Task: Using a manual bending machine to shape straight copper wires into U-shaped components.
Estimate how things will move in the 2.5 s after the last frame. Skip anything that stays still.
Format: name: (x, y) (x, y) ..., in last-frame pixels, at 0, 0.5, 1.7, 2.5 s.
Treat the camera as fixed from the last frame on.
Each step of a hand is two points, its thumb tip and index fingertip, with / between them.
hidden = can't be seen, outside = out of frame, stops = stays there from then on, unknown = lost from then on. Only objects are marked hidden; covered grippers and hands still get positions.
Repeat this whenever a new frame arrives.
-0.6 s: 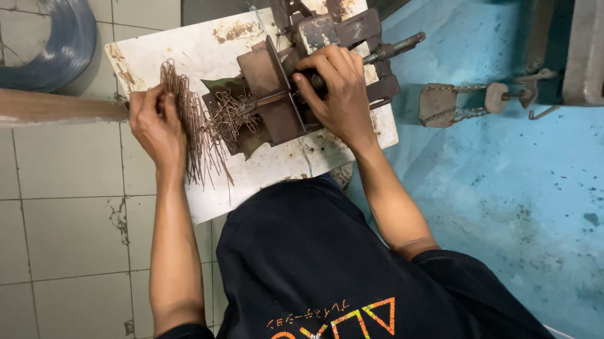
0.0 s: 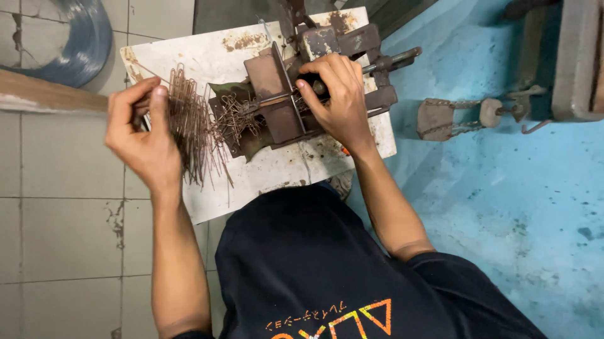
U-shaped copper wire: (151, 75) (269, 109) (271, 106) (303, 95)
left hand: (157, 91)/(153, 86) (282, 109)/(274, 106) (244, 135)/(249, 126) (277, 121)/(284, 97)
right hand: (298, 81)/(301, 74) (281, 121)/(274, 95) (303, 98)/(302, 101) (326, 98)/(327, 82)

